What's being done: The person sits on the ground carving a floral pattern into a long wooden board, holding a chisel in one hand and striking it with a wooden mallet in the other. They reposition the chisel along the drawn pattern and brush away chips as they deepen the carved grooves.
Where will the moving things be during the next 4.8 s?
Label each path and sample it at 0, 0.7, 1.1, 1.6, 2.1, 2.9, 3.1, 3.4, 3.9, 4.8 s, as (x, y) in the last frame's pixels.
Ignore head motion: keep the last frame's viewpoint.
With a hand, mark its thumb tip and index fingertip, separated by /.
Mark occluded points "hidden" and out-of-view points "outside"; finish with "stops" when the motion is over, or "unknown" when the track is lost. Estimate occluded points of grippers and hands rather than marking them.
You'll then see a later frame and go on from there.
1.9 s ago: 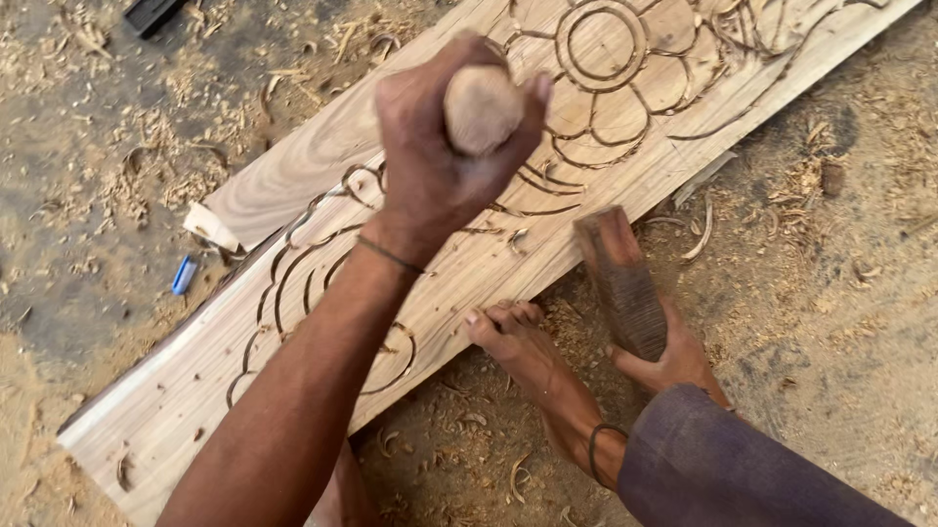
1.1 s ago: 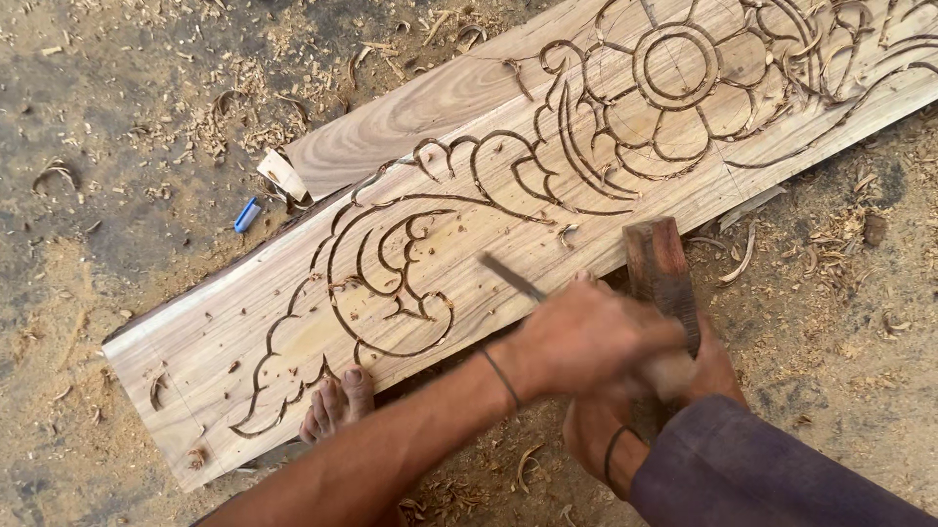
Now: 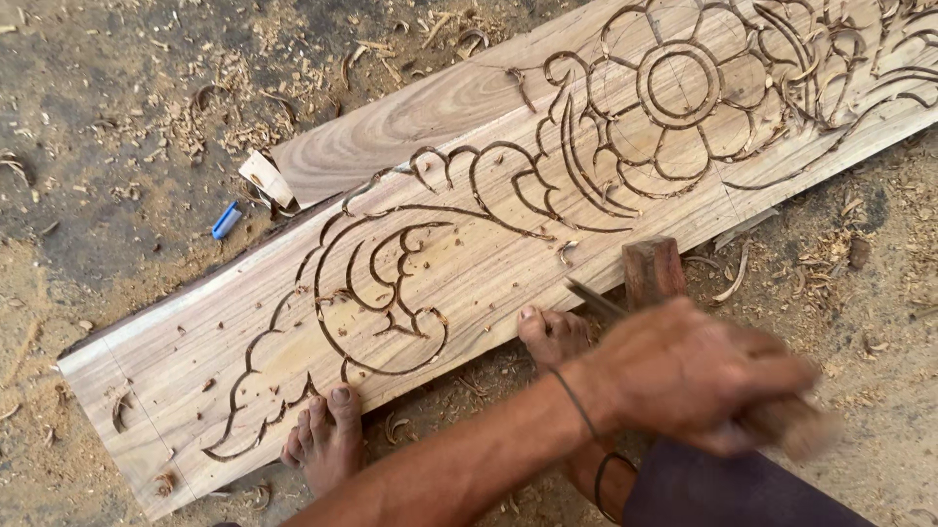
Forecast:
wooden-handled chisel: (718, 384) (653, 303) (651, 291) (657, 296) (659, 271) (662, 259) (676, 255) (724, 255) (735, 229) (723, 224)
dark wooden block mallet: (655, 285) (676, 368) (679, 359) (701, 302) (846, 397) (842, 295) (841, 290) (835, 290) (870, 386) (822, 246)
left hand: (787, 423)/(805, 398) (684, 319)/(691, 311) (707, 317)/(700, 290) (699, 319)/(713, 294) (727, 295)/(710, 271) (734, 282)/(721, 256) (727, 288)/(722, 257) (694, 296)/(695, 292) (708, 262)/(713, 258) (696, 250)/(677, 242)
right hand: (630, 371)/(654, 331) (640, 373)/(669, 335) (641, 374)/(676, 337) (669, 351)/(680, 344) (815, 353)/(857, 332) (784, 341)/(872, 289) (778, 335)/(883, 285) (783, 338)/(873, 285) (800, 322)/(868, 285) (799, 294)/(834, 285)

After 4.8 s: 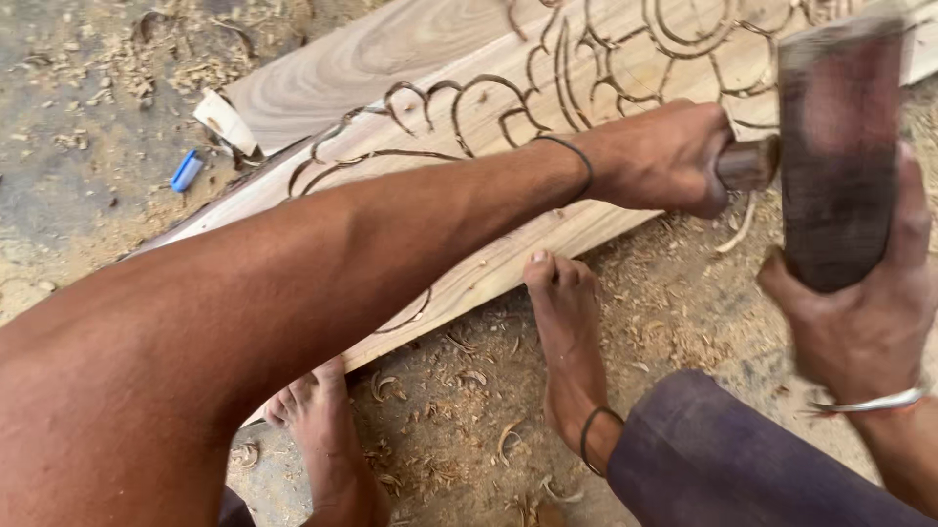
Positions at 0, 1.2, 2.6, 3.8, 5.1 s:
wooden-handled chisel: (733, 167) (714, 125) (689, 74) (650, 30) outside
dark wooden block mallet: (838, 190) (879, 278) (872, 228) (803, 38) outside
left hand: (701, 196)/(681, 188) (687, 156)/(680, 145) (678, 112)/(670, 77) (643, 68)/(633, 49) (649, 35)/(631, 31)
right hand: (809, 243)/(848, 233) (817, 214)/(891, 159) (758, 136)/(828, 58) (729, 96)/(787, 17) (664, 46)/outside

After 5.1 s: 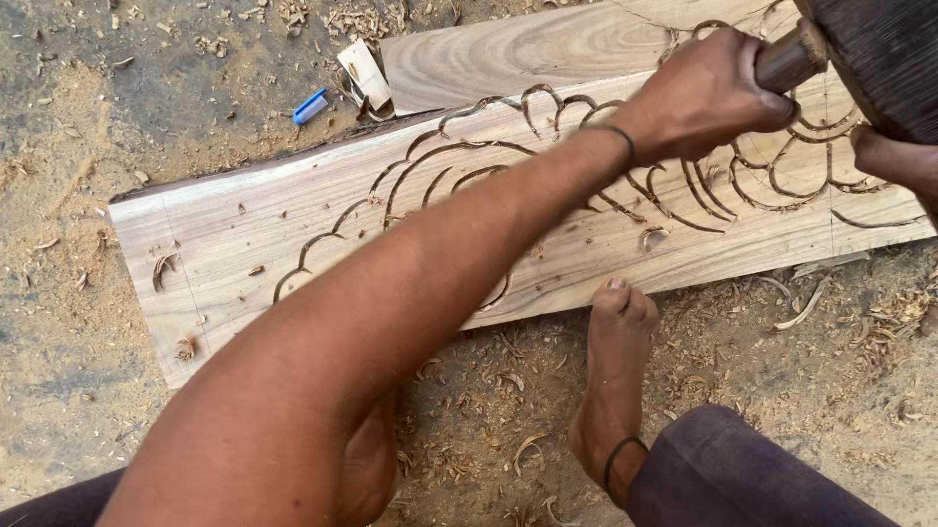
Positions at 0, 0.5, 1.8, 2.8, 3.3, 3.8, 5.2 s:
wooden-handled chisel: (774, 67) (760, 57) (685, 18) (601, 29) (580, 37) (576, 46) (589, 78)
dark wooden block mallet: (887, 62) (886, 50) outside outside outside hidden (686, 245)
left hand: (776, 110)/(757, 101) (762, 105)/(750, 93) (715, 48)/(688, 34) (633, 41)/(615, 53) (615, 46)/(597, 61) (624, 45)/(605, 71) (652, 81)/(613, 101)
right hand: (791, 125)/(853, 66) (599, 331)/(629, 287) (583, 334)/(611, 293) (640, 272)/(678, 230) (747, 26)/outside unknown

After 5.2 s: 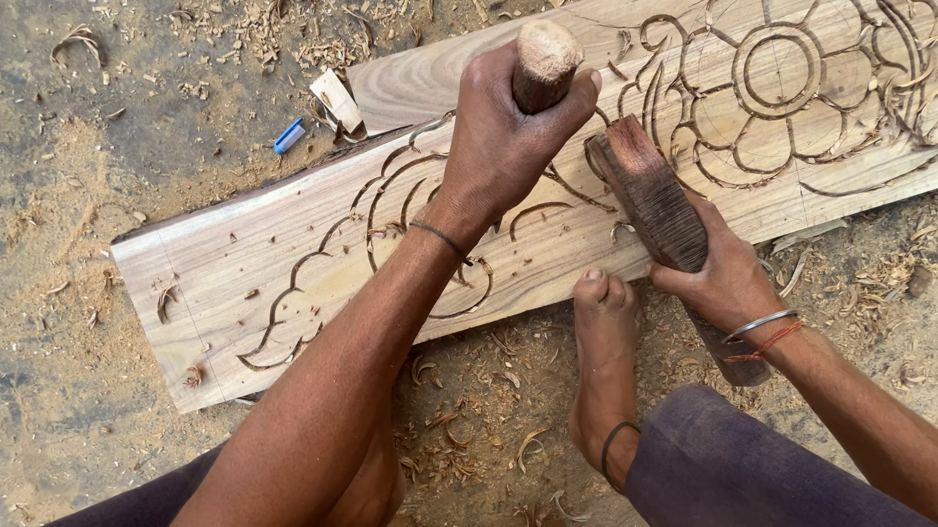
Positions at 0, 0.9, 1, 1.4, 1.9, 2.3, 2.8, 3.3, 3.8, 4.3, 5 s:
wooden-handled chisel: (539, 82) (548, 84) (560, 89) (586, 113) (590, 74) (544, 57) (493, 65) (455, 85) (442, 88) (401, 103) (377, 153)
dark wooden block mallet: (667, 231) (672, 230) (672, 229) (728, 64) (907, 79) (880, 67) outside outside outside (462, 11) (367, 55)
left hand: (597, 79)/(566, 101) (602, 83)/(574, 95) (609, 91)/(586, 91) (626, 117)/(609, 94) (612, 91)/(593, 90) (576, 64)/(558, 77) (531, 53)/(518, 71) (503, 57)/(491, 87) (484, 64)/(478, 110) (441, 75)/(444, 114) (403, 117)/(417, 144)
right hand: (659, 276)/(687, 192) (662, 275)/(691, 189) (665, 270)/(694, 177) (730, 124)/outside (732, 86)/outside (720, 72)/outside (608, 122)/(630, 91) (608, 277)/(605, 305) (611, 275)/(608, 301) (613, 275)/(611, 298) (468, 179)/(439, 126)

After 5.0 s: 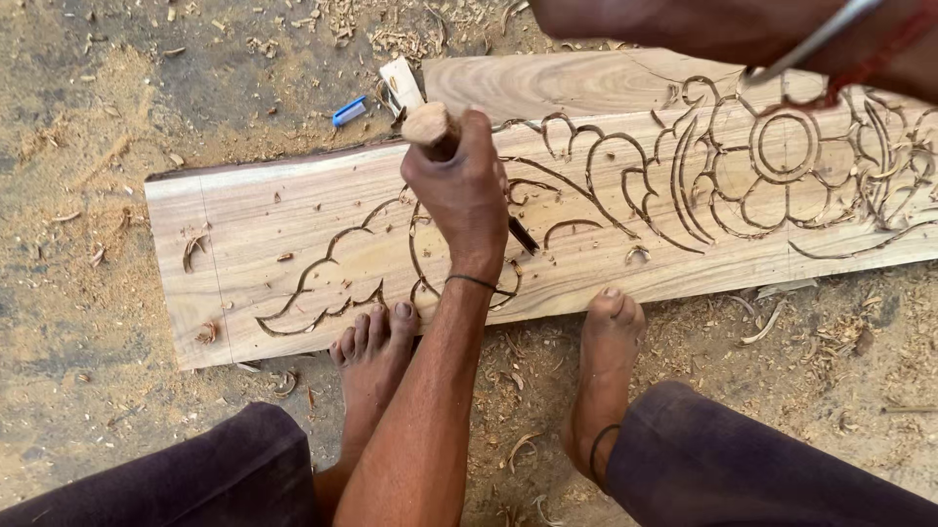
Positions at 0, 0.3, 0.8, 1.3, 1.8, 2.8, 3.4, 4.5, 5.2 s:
wooden-handled chisel: (440, 143) (423, 176) (422, 204) (412, 236) (425, 246) (491, 112) (573, 91) (618, 96) (602, 96)
dark wooden block mallet: (469, 53) (420, 67) (416, 121) (410, 189) (432, 215) (719, 135) (725, 202) hidden (731, 83)
left hand: (473, 116)/(479, 143) (455, 141)/(467, 168) (439, 166)/(457, 190) (435, 189)/(450, 218) (443, 199)/(455, 222) (553, 96)/(542, 103) (630, 77)/(588, 118) (656, 107)/(623, 120) (637, 103)/(615, 114)
right hand: (545, 181)/(526, 130) (513, 84)/(499, 55) unknown

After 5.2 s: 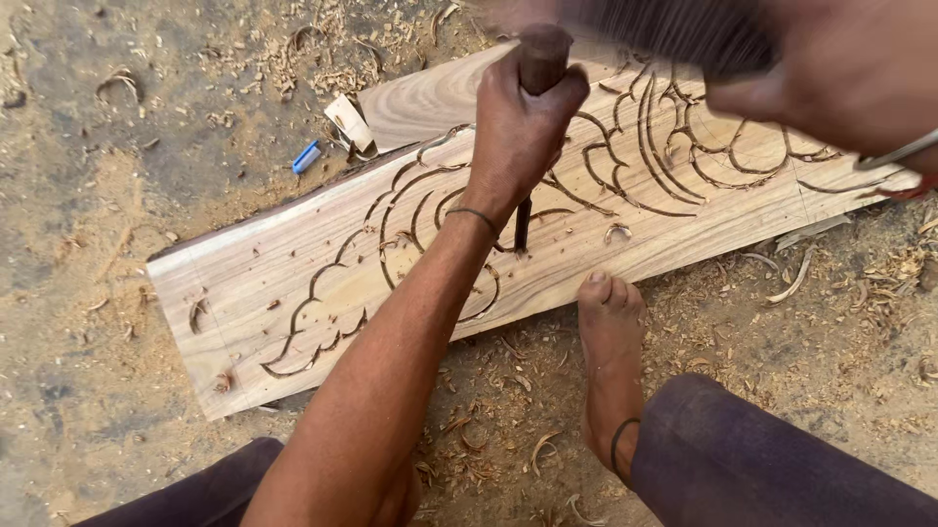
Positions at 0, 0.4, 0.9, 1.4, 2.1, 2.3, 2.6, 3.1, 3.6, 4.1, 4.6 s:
wooden-handled chisel: (539, 81) (514, 102) (469, 242) (510, 255) (712, 181) (658, 168) (576, 147) (435, 113) (289, 77) (494, 87) (551, 108)
dark wooden block mallet: (674, 29) (669, 42) (678, 230) (655, 179) (664, 212) (667, 222) (674, 228) (675, 225) (680, 227) (687, 225) (691, 222)
left hand: (575, 78)/(558, 94) (564, 98)/(543, 119) (534, 220)/(533, 223) (562, 241)/(578, 234) (679, 342)/(690, 284) (407, 339)/(397, 322) (360, 340)/(347, 333) (364, 353)/(348, 334) (408, 100)/(384, 126) (553, 75)/(524, 111) (611, 112)/(580, 119)
right hand: (711, 66)/(741, 3) (707, 113)/outside (667, 268)/(694, 185) (615, 268)/(647, 205) (651, 248)/(697, 172) (649, 258)/(680, 194) (655, 260)/(694, 192) (657, 260)/(696, 193) (659, 263)/(699, 194) (667, 264)/(711, 197) (667, 265)/(711, 195)

